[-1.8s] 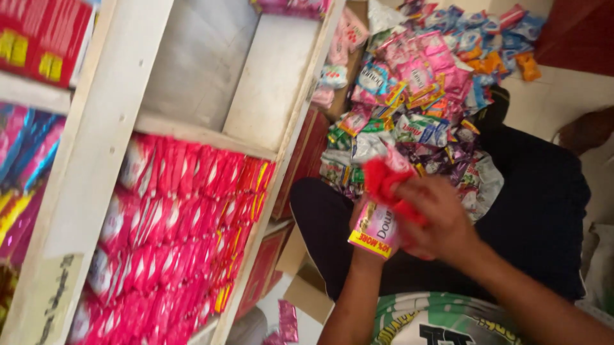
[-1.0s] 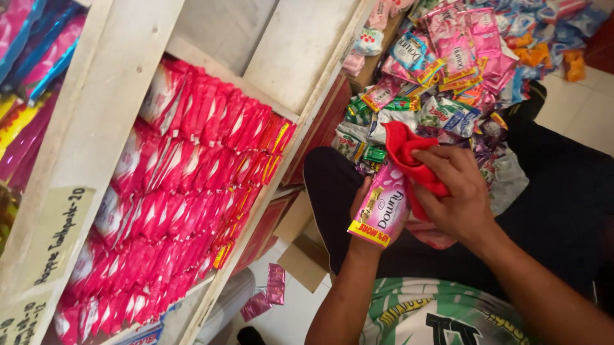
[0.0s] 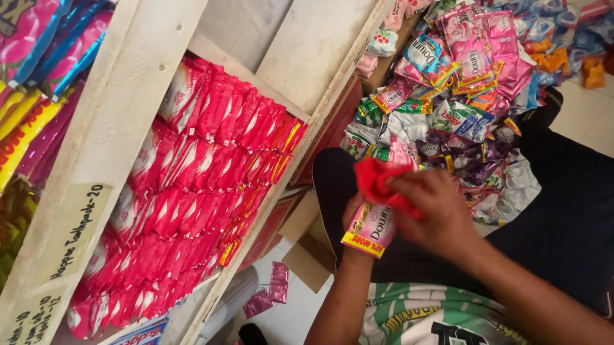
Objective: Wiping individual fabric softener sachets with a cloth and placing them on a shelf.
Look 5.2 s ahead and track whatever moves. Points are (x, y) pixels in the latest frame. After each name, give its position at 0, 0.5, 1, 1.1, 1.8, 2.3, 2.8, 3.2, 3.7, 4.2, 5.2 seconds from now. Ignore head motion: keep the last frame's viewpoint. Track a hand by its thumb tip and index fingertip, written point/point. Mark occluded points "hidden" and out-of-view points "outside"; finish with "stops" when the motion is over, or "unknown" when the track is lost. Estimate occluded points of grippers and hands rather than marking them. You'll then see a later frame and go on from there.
red cloth: (382, 185) (401, 178) (422, 153) (409, 169) (411, 187) (411, 192) (475, 168) (438, 198) (461, 177) (491, 168) (442, 193)
pink Downy sachet strip: (380, 211) (387, 215) (400, 211) (399, 218) (404, 208) (413, 203) (419, 212) (420, 221) (424, 220) (432, 219) (434, 213)
left hand: (361, 187)/(386, 174) (371, 187)/(392, 177) (370, 190)/(409, 182) (370, 190)/(409, 180) (365, 182)/(419, 170) (366, 185)/(415, 172) (374, 185)/(435, 179) (381, 182)/(442, 179) (389, 182)/(449, 184) (398, 179)/(456, 178) (401, 170)/(456, 174)
right hand: (399, 214)/(392, 183) (410, 209)/(407, 176) (424, 184)/(427, 148) (414, 201)/(415, 163) (417, 218)/(415, 184) (420, 226)/(414, 195) (466, 199)/(472, 161) (443, 233)/(441, 198) (456, 214)/(460, 180) (482, 192)/(491, 158) (446, 229)/(445, 196)

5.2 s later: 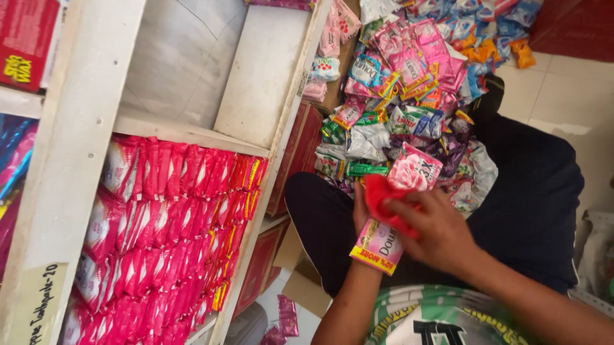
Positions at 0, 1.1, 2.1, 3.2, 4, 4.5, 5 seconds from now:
red cloth: (386, 201) (364, 226) (390, 198) (485, 192) (412, 196) (394, 201) (389, 216)
pink Downy sachet strip: (391, 218) (396, 189) (393, 221) (435, 175) (396, 213) (405, 206) (420, 193)
left hand: (353, 185)/(401, 177) (356, 180)/(405, 171) (360, 185)/(401, 177) (356, 188)/(391, 176) (370, 186)/(415, 171) (370, 187)/(411, 180) (372, 185)/(421, 173)
right hand: (399, 233)/(388, 204) (385, 253)/(368, 227) (404, 227)/(394, 198) (478, 161)/(472, 154) (407, 213)/(407, 193) (399, 215)/(394, 195) (395, 230)/(390, 209)

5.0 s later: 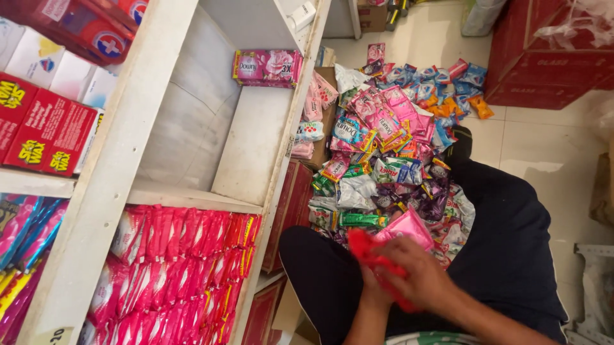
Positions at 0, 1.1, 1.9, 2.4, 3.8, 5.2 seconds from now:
red cloth: (374, 259) (386, 248) (415, 210) (411, 216) (422, 219) (391, 243)
pink Downy sachet strip: (401, 235) (387, 244) (393, 246) (389, 249) (393, 260) (384, 265)
left hand: (356, 231)/(399, 216) (365, 238)/(388, 224) (370, 233)/(391, 220) (368, 238)/(390, 223) (371, 240)/(399, 221) (365, 237)/(396, 230)
right hand: (381, 272)/(374, 252) (390, 262)/(385, 240) (407, 222)/(412, 204) (407, 229)/(410, 209) (420, 214)/(419, 198) (388, 256)/(389, 234)

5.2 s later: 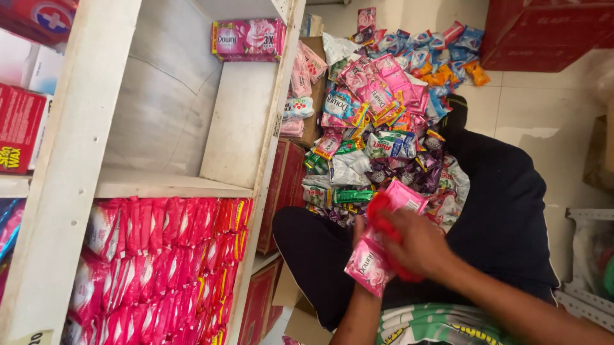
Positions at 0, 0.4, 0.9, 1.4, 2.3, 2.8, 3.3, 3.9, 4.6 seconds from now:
red cloth: (385, 222) (396, 205) (384, 219) (372, 239) (387, 210) (413, 191) (424, 189) (353, 264) (398, 193)
pink Downy sachet strip: (379, 244) (382, 247) (385, 245) (389, 231) (388, 238) (391, 237) (393, 236) (384, 226) (387, 240)
right hand: (382, 235)/(383, 212) (390, 221)/(391, 199) (382, 235)/(380, 212) (376, 251)/(368, 232) (393, 227)/(391, 204) (409, 200)/(414, 182) (417, 188)/(422, 174) (363, 288)/(355, 263) (396, 203)/(399, 183)

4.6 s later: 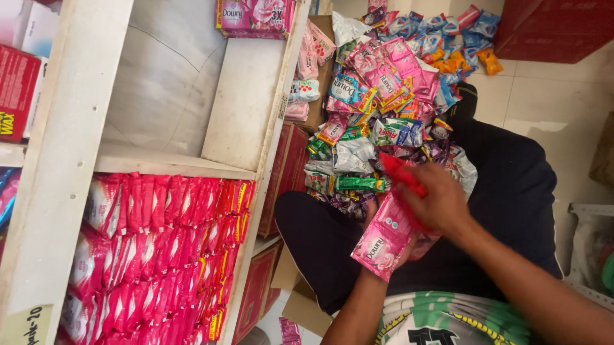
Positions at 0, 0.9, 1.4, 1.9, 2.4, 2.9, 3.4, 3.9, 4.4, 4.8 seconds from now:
red cloth: (404, 180) (380, 215) (410, 187) (414, 184) (439, 207) (470, 191) (373, 226) (389, 197) (381, 208) (404, 201)
pink Downy sachet strip: (390, 227) (395, 218) (392, 226) (393, 224) (386, 217) (421, 174) (394, 198) (384, 220) (387, 224) (395, 232)
left hand: (368, 203)/(404, 194) (371, 202)/(400, 202) (367, 199)/(399, 190) (381, 207)/(398, 196) (361, 204)/(394, 187) (366, 198)/(389, 190) (369, 209)/(393, 202) (364, 198)/(401, 192) (367, 200)/(404, 200) (381, 208)/(397, 190)
right hand: (402, 190)/(405, 170) (383, 228)/(382, 209) (405, 195)/(407, 177) (410, 185)/(415, 168) (435, 172)/(421, 185) (457, 165)/(459, 158) (379, 255)/(374, 226) (389, 211)/(388, 192) (387, 219)/(380, 207) (402, 208)/(406, 187)

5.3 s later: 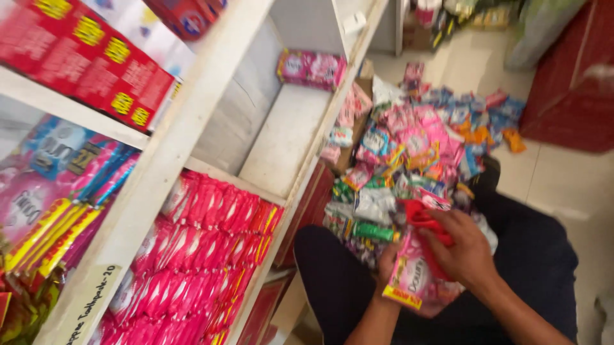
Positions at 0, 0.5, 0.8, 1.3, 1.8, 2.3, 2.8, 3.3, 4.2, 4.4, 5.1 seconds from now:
red cloth: (427, 228) (428, 241) (465, 199) (465, 211) (450, 322) (481, 313) (447, 307) (409, 280) (329, 133) (336, 129) (421, 201)
pink Downy sachet strip: (415, 259) (428, 212) (438, 249) (421, 251) (419, 243) (417, 245) (407, 217) (375, 203) (307, 105) stops
left hand: (399, 241)/(421, 231) (397, 209)/(435, 202) (430, 260)/(442, 206) (409, 262)/(417, 209) (415, 252)/(406, 202) (409, 244)/(395, 207) (391, 216)/(386, 191) (357, 201)/(347, 182) (285, 108)/(280, 106) (305, 112)/(293, 105) (326, 117)/(313, 102)
right hand: (424, 235)/(428, 214) (424, 254)/(428, 231) (464, 200)/(473, 177) (458, 207)/(465, 190) (430, 290)/(420, 292) (458, 283)/(448, 282) (447, 296)/(440, 281) (412, 271)/(401, 253) (327, 122)/(324, 111) (329, 117)/(328, 107) (431, 194)/(423, 185)

